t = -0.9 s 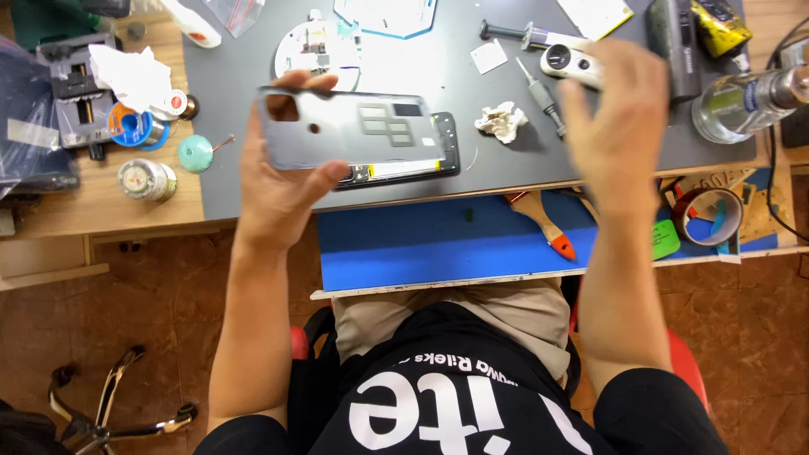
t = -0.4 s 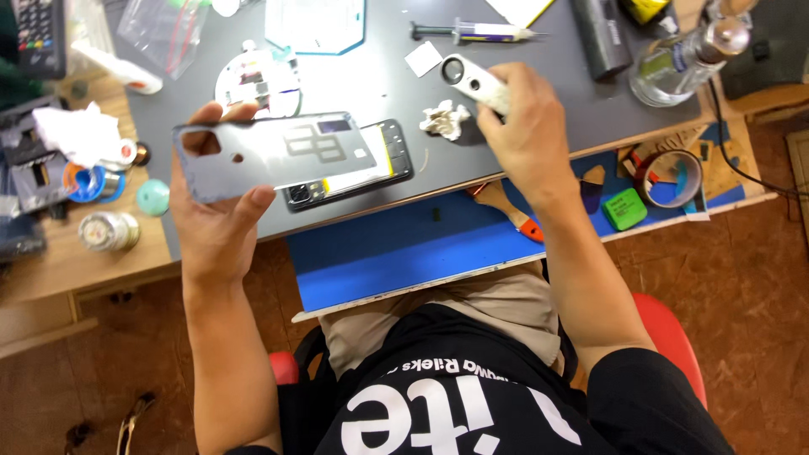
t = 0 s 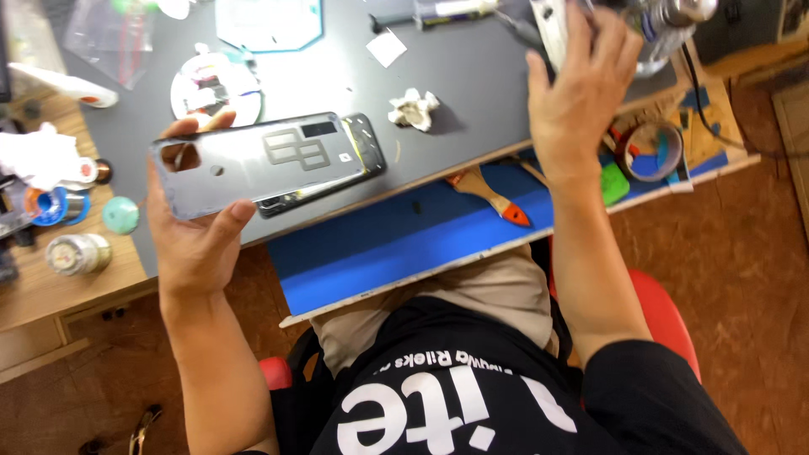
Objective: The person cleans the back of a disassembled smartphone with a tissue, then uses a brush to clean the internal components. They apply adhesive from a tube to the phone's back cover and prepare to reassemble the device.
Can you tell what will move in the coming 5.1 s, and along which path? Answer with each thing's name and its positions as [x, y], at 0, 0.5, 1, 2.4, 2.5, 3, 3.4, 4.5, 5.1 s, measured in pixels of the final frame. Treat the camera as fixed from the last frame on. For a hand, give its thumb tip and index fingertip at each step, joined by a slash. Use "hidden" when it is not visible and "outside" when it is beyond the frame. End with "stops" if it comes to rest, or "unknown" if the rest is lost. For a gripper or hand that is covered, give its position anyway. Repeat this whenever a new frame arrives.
gray phone back cover: [255, 164] [286, 160] [324, 163] [342, 87] [367, 71] [381, 71] stops
white adhesive tube: hidden hidden hidden [598, 177] [588, 137] [497, 155] [456, 157] [493, 136] [575, 106]
small white tube cap: hidden hidden hidden [486, 189] [475, 150] hidden hidden [421, 168] [441, 118]
left hand: [243, 202]/[195, 123] [281, 198]/[220, 129] [312, 203]/[268, 130] [346, 137]/[291, 95] [373, 113]/[318, 69] [449, 202]/[437, 156] [437, 191]/[419, 151] [424, 171]/[415, 166] [444, 90]/[437, 49]
right hand: [528, 48]/[571, 6] [459, 121]/[461, 104] [607, 149]/[625, 138] [734, 127]/[684, 145] [733, 85]/[676, 109] [597, 84]/[565, 104] [459, 151]/[471, 132] [494, 118]/[512, 109] [591, 86]/[592, 97]

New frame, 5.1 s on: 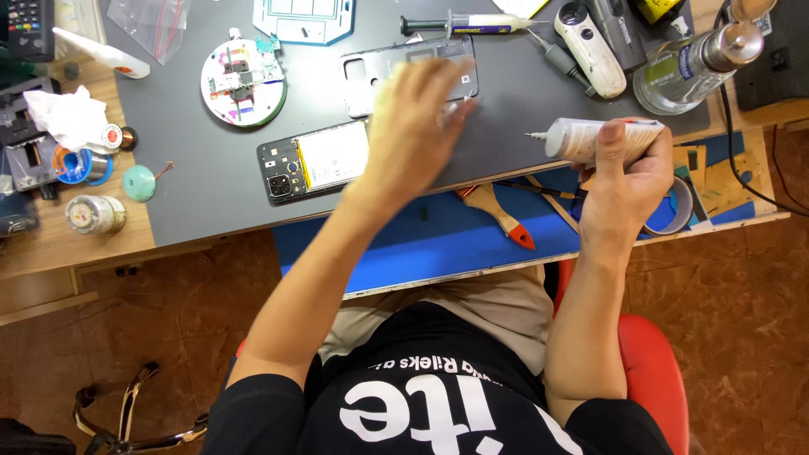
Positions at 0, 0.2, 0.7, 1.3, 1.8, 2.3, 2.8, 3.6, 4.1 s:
gray phone back cover: [407, 76] [415, 74] [414, 79] [399, 167] [253, 144] [295, 168] [345, 182] [345, 185] [344, 189]
white adhesive tube: [597, 139] [588, 140] [572, 139] [531, 154] [422, 204] [372, 213] [338, 235] [349, 229] [357, 224]
small white tube cap: [458, 133] [467, 117] [467, 117] [467, 117] [467, 117] hidden hidden hidden hidden
left hand: [466, 105]/[464, 63] [395, 114]/[371, 36] [396, 118]/[384, 40] [389, 213]/[359, 95] [187, 152]/[258, 89] [206, 134]/[315, 126] [272, 132]/[363, 147] [276, 135]/[362, 153] [279, 136]/[354, 157]
right hand: [616, 122]/[617, 131] [607, 121]/[604, 131] [587, 120]/[587, 128] [580, 128]/[521, 136] [452, 184]/[423, 180] [367, 205]/[399, 177] [327, 200]/[367, 190] [341, 187]/[379, 189] [351, 178]/[390, 189]

